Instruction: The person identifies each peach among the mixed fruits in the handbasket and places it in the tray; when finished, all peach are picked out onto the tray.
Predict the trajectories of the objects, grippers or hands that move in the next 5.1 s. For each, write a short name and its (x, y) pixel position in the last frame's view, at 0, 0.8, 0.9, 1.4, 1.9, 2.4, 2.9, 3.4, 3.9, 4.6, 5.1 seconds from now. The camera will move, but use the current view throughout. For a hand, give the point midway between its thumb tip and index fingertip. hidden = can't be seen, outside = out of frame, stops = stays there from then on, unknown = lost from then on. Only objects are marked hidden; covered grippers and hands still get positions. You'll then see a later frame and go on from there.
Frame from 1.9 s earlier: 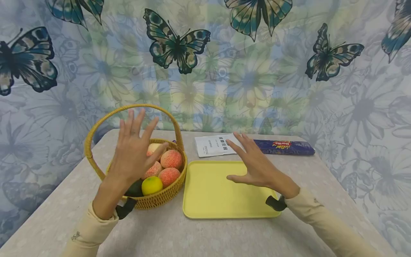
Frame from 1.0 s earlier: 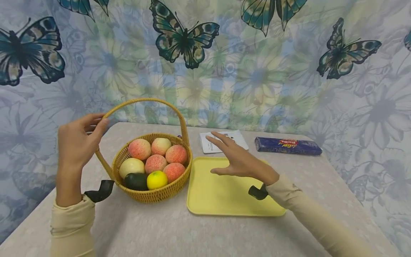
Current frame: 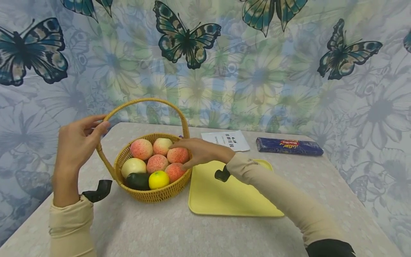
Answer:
pink-red peach: (175, 171) (175, 171) (175, 171) (172, 169) (172, 169) (171, 166) (172, 164) (172, 159) (186, 153) (202, 148) (208, 149)
right hand: (170, 158) (165, 167) (164, 168) (162, 171) (163, 170) (163, 165) (163, 161) (165, 153) (179, 149) (196, 143) (201, 145)

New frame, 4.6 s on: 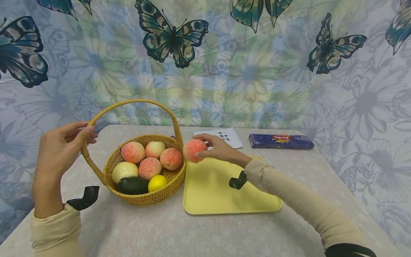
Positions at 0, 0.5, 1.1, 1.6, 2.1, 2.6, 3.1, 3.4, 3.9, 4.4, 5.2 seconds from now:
pink-red peach: (195, 151) (201, 151) (203, 158) (203, 161) (204, 163) stops
right hand: (189, 147) (194, 148) (197, 154) (197, 157) (198, 159) (198, 161) (198, 161) (198, 160) (192, 150) (171, 149) (159, 153)

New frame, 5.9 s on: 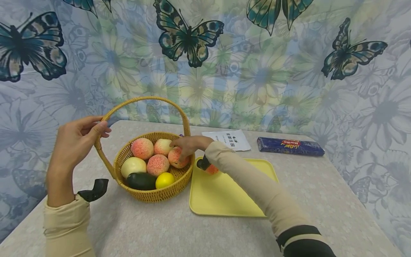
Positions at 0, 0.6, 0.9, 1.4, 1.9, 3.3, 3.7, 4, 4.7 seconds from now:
pink-red peach: (179, 157) (179, 157) (179, 158) (179, 159) (179, 159) (176, 152) (177, 152) (180, 151) (191, 147)
right hand: (169, 153) (170, 153) (173, 156) (174, 159) (172, 157) (167, 150) (168, 149) (172, 149) (184, 145)

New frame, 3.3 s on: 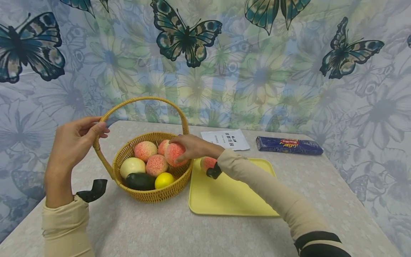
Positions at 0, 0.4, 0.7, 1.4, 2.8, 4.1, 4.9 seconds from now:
pink-red peach: (176, 154) (176, 153) (179, 152) (191, 148) (216, 150) (233, 155) (235, 161)
right hand: (167, 152) (168, 151) (172, 151) (184, 147) (210, 148) (227, 154) (229, 160)

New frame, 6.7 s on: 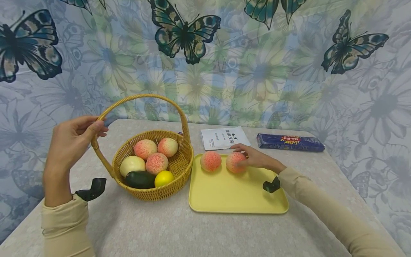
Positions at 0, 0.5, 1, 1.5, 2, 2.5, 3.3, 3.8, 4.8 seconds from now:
right hand: (227, 155) (216, 143) (193, 139) (170, 145) (157, 149) (149, 152) (146, 158) (146, 162) (149, 162)

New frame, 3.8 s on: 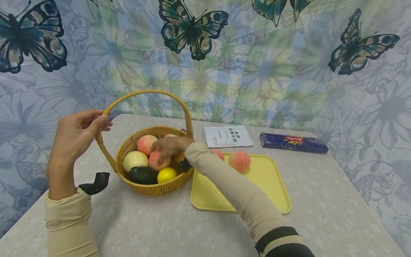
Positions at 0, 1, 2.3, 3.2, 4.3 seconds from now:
speckled pink peach: (159, 160) (159, 160) (163, 156) (174, 157) (185, 153)
right hand: (149, 158) (152, 158) (154, 153) (167, 154) (178, 150)

